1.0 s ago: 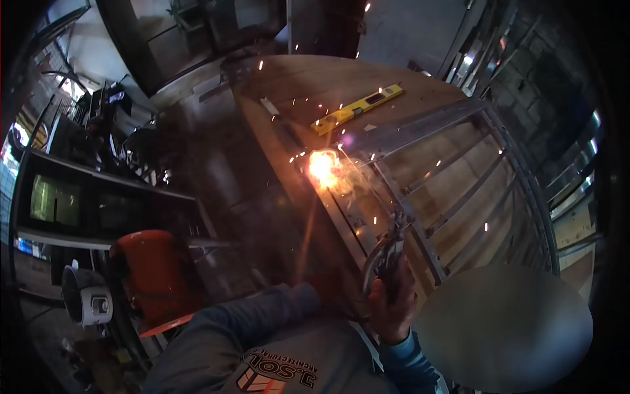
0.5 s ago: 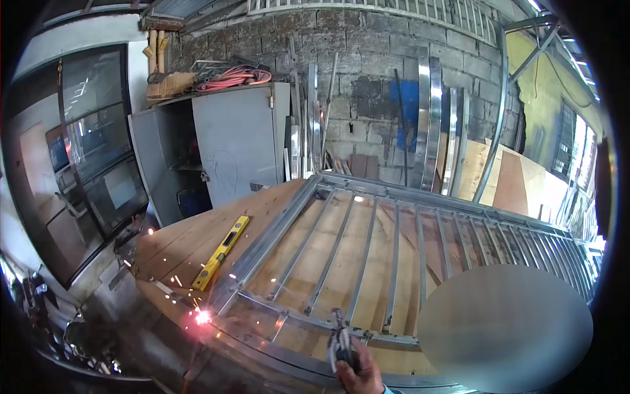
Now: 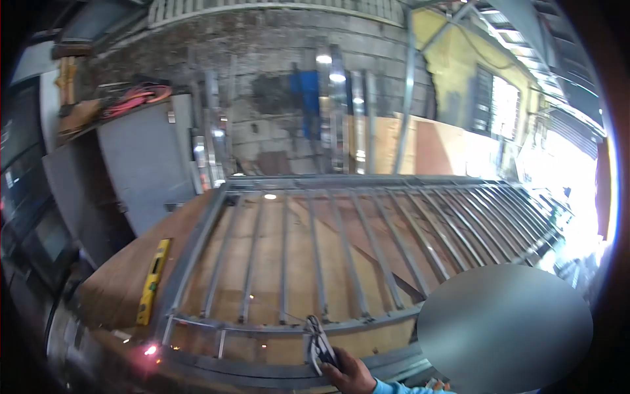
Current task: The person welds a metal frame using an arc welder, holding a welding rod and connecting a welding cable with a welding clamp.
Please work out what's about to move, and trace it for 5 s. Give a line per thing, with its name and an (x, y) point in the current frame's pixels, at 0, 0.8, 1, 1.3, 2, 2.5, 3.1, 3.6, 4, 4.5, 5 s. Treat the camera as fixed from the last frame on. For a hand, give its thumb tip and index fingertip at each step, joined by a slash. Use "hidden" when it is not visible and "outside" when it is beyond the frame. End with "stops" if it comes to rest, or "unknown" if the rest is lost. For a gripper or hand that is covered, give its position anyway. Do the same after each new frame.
welding electrode holder with rod: (321, 347) (446, 352) (476, 360) (529, 376) hidden hidden hidden (483, 167) (388, 197) (358, 203) (359, 203)
black welding cable: hidden outside outside outside hidden hidden (375, 267) (385, 270) (343, 278) (336, 303) (338, 340)
spare welding rods: hidden (97, 327) (107, 327) (214, 378) hidden hidden hidden hidden hidden hidden (264, 349)
left hand: (186, 384)/(179, 374) (83, 382)/(86, 380) (83, 377)/(93, 376) outside/(247, 376) outside outside (180, 245)/(185, 255) (287, 269)/(281, 270) (288, 296)/(274, 293) (289, 339)/(279, 341) (270, 364)/(264, 362)
right hand: (323, 364)/(325, 347) (437, 376)/(440, 361) (467, 383)/(470, 362) outside/(583, 281) (556, 98)/(552, 60) unknown

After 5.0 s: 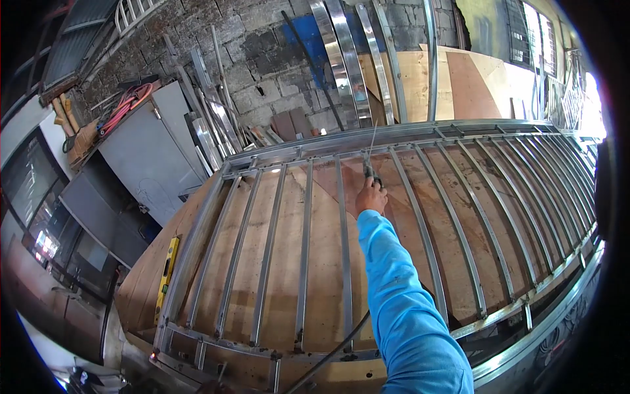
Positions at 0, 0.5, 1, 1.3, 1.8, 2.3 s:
welding electrode holder with rod: (369, 174) (378, 175) (382, 180) (381, 182) (385, 185) (400, 185)
black welding cable: (333, 353) (343, 340) (352, 333) (353, 329) (360, 321) (358, 329)
spare welding rods: (222, 373) (204, 373) (209, 375) (211, 376) (215, 377) outside
left hand: (225, 388)/(220, 385) (216, 385)/(206, 379) (210, 392)/(206, 386) (213, 392)/(208, 386) (218, 391)/(215, 391) outside
right hand: (365, 189)/(371, 177) (375, 188)/(379, 184) (376, 194)/(382, 187) (377, 196)/(385, 189) (379, 202)/(387, 193) (394, 195)/(405, 176)

